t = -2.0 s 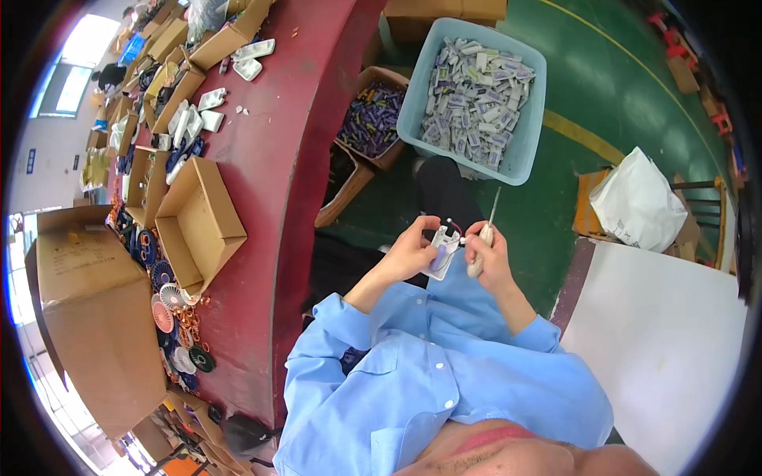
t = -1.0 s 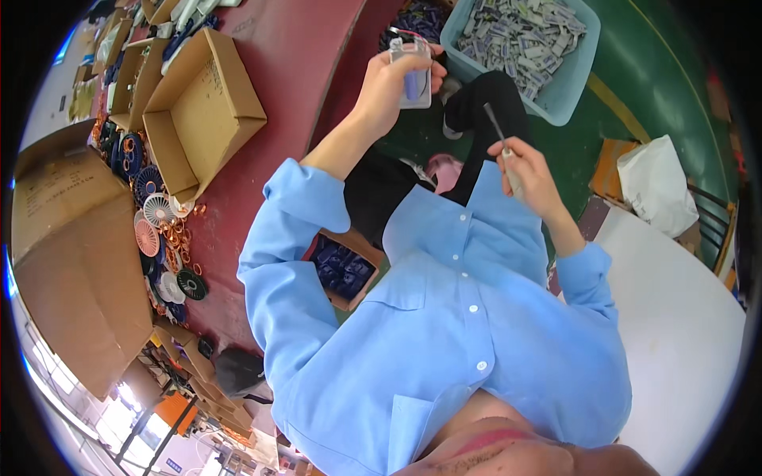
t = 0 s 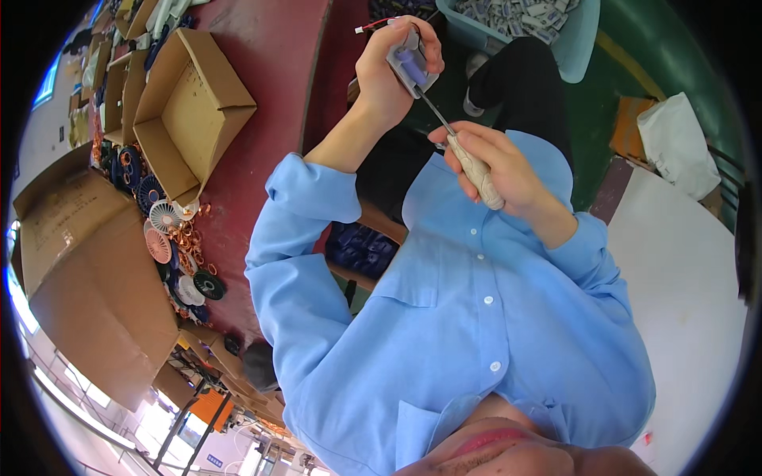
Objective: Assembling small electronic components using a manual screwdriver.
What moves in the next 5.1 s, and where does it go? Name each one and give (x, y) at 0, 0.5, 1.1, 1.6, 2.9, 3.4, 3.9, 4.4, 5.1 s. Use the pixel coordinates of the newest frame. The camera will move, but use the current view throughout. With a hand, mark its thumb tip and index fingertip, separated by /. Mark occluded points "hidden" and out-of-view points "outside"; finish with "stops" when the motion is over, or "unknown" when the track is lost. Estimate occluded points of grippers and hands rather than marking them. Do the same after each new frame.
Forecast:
screwdriver with cream wrapped handle: (458, 145) (436, 154) (428, 165) (442, 163) (452, 149) (469, 156) (469, 150) (471, 158) (480, 160)
white plastic casing: (411, 64) (410, 72) (402, 76) (406, 69) (427, 83) (437, 94) (438, 95) (446, 92) (450, 94)
purple battery with wires: (412, 68) (412, 78) (406, 80) (409, 76) (430, 85) (440, 96) (441, 96) (453, 99) (456, 100)
left hand: (398, 21)/(433, 41) (392, 30)/(420, 55) (347, 29)/(402, 56) (364, 21)/(407, 45) (396, 29)/(433, 58) (423, 32)/(450, 67) (417, 35)/(446, 74) (406, 32)/(471, 73) (418, 35)/(483, 69)
right hand: (463, 134)/(433, 143) (442, 140)/(416, 155) (427, 153)/(410, 179) (439, 154)/(429, 181) (447, 130)/(436, 152) (463, 141)/(443, 158) (459, 137)/(445, 160) (472, 153)/(438, 144) (474, 160)/(450, 157)

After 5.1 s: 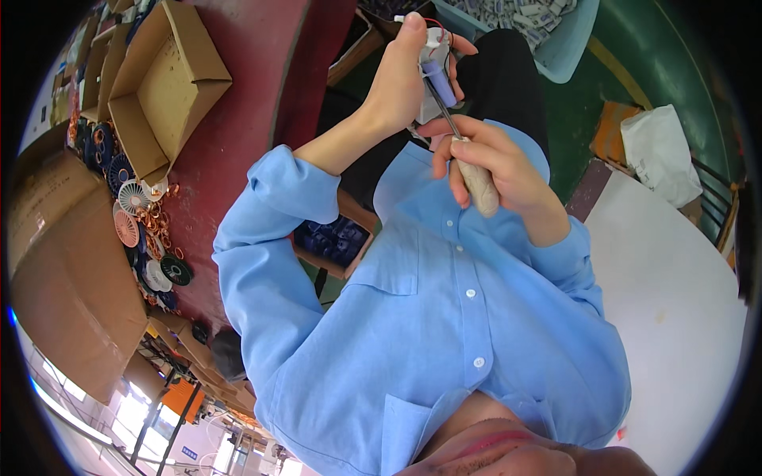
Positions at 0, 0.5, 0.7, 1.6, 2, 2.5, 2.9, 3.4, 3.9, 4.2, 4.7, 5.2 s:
screwdriver with cream wrapped handle: (461, 145) (464, 143) (474, 134) (475, 127) (480, 127) (496, 114) (509, 104) (509, 105) (519, 97) (519, 92) (502, 106) (514, 97)
white plastic casing: (435, 76) (428, 72) (431, 74) (433, 83) (433, 85) (438, 90) (442, 95) (443, 98) (445, 113) (442, 113) (432, 88) (440, 97)
purple battery with wires: (439, 83) (437, 82) (444, 82) (445, 89) (448, 91) (456, 85) (466, 85) (468, 86) (474, 96) (474, 97) (454, 85) (460, 95)
left hand: (407, 13)/(471, 55) (397, 11)/(461, 50) (414, 14)/(461, 54) (409, 13)/(462, 59) (427, 21)/(460, 69) (438, 25)/(451, 72) (448, 35)/(451, 67) (449, 26)/(461, 68) (473, 53)/(467, 88) (473, 56)/(465, 89) (442, 22)/(463, 70) (471, 53)/(483, 84)
right hand: (454, 145)/(429, 140) (461, 159)/(439, 144) (469, 147)/(453, 128) (475, 141)/(460, 125) (480, 138)/(455, 120) (497, 122)/(477, 110) (509, 106)/(489, 104) (507, 106)/(488, 108) (518, 97)/(500, 104) (518, 95)/(500, 99) (501, 108)/(479, 110) (512, 103)/(499, 100)

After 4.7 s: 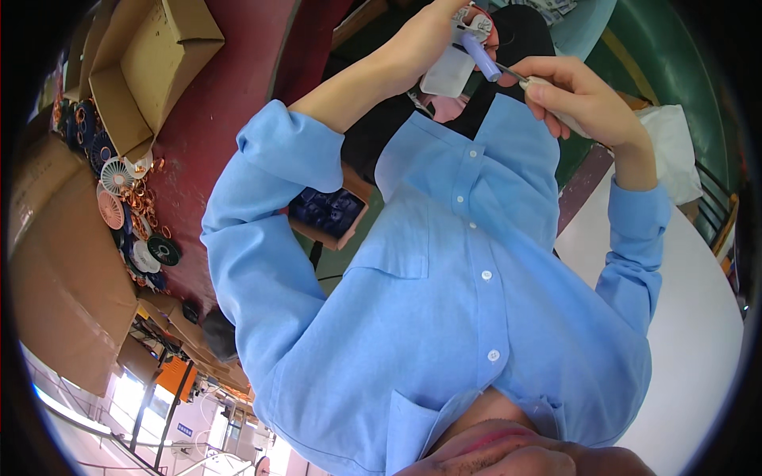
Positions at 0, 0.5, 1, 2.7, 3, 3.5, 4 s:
screwdriver with cream wrapped handle: (530, 84) (544, 78) (560, 63) (616, 72) (606, 85) outside (505, 56)
white plastic casing: (455, 57) (462, 67) (444, 34) (449, 88) (453, 41) (439, 21) (452, 24)
purple battery with wires: (480, 56) (483, 67) (459, 23) (576, 28) (563, 69) hidden hidden
left hand: outside/(491, 42) (501, 26)/(508, 59) outside (488, 26)/(491, 71) outside/(479, 9) outside outside
right hand: (529, 87)/(503, 86) (543, 84)/(526, 78) (558, 64)/(519, 55) (619, 33)/(612, 30) (595, 54)/(591, 56) outside (476, 42)/(467, 50)

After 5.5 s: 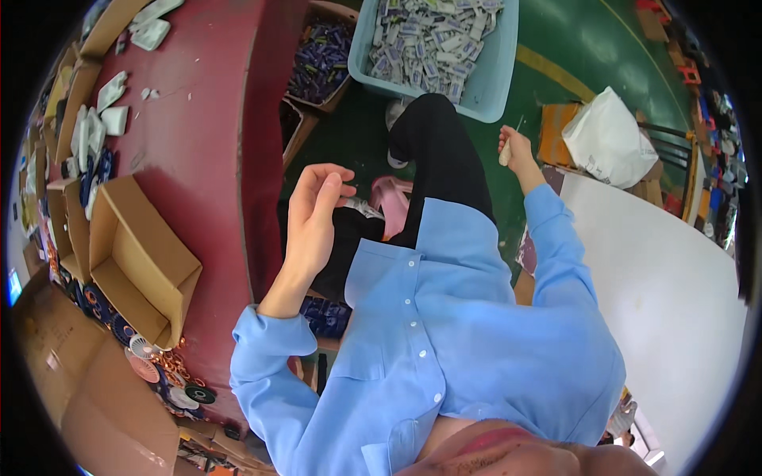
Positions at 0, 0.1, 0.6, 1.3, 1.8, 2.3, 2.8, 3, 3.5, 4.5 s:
screwdriver with cream wrapped handle: (511, 142) (503, 135) (465, 87) hidden hidden hidden (408, 68) (441, 78) (475, 190) outside
empty white plastic casing: hidden hidden hidden hidden hidden hidden (399, 45) (421, 49) (433, 173) hidden
left hand: (336, 176)/(345, 175) (341, 183)/(349, 182) (326, 200)/(329, 204) (331, 272)/(330, 276) (341, 285)/(338, 280) (343, 278)/(339, 272) (336, 255)/(335, 255) (349, 227)/(345, 222) (359, 196)/(349, 175) (365, 226)/(351, 195)
right hand: (501, 124)/(500, 129) (495, 119)/(495, 124) (460, 71)/(460, 77) (376, 49)/(380, 50) (369, 47)/(369, 49) (372, 41)/(377, 45) (400, 48)/(398, 56) (436, 54)/(423, 59) (469, 173)/(453, 183) outside

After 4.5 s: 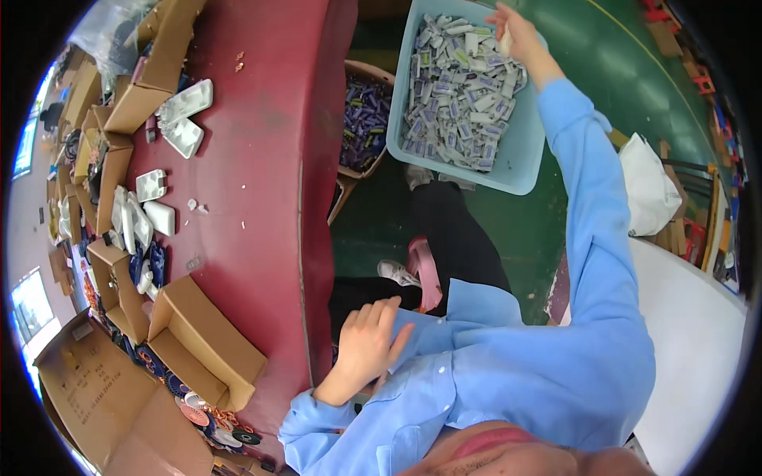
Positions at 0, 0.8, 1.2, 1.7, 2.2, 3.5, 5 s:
screwdriver with cream wrapped handle: (506, 33) (424, 115) (409, 119) (413, 110) (426, 114) (425, 333) (431, 338)
white casing with blue battery: hidden hidden hidden (412, 101) (420, 105) (400, 295) (360, 308)
left hand: (408, 327)/(397, 300) (356, 323)/(358, 322) (363, 328)/(365, 332) (363, 328)/(366, 335) (366, 310)/(375, 315) (404, 289)/(404, 267) (365, 291)/(372, 278)
right hand: (496, 4)/(488, 14) (418, 98)/(414, 105) (406, 99)/(405, 106) (407, 103)/(406, 107) (417, 107)/(415, 107) (412, 347)/(407, 334) (437, 348)/(430, 340)

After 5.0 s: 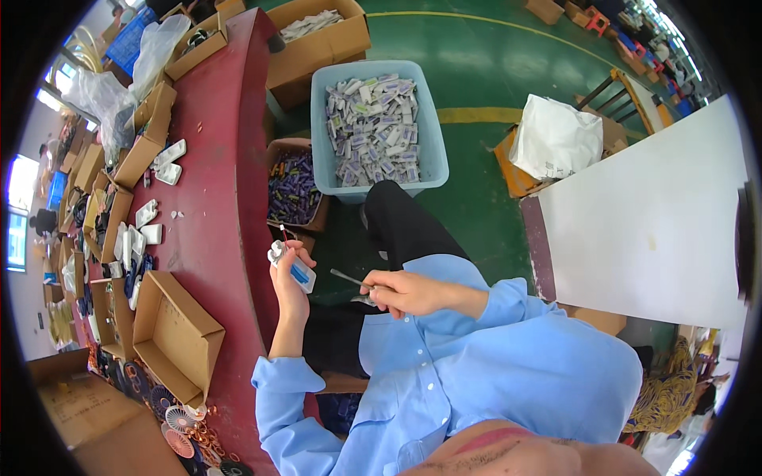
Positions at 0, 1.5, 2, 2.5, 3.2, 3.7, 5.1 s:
screwdriver with cream wrapped handle: (367, 287) hidden (356, 302) (341, 316) (329, 317) (335, 319) (334, 329)
white casing with blue battery: (294, 269) (310, 266) (303, 264) (283, 268) (280, 276) (290, 278) (271, 275)
left hand: (291, 247)/(298, 242) (327, 253)/(321, 259) (315, 250)/(318, 256) (292, 249)/(296, 255) (276, 254)/(284, 261) (283, 255)/(294, 265) (270, 248)/(284, 269)

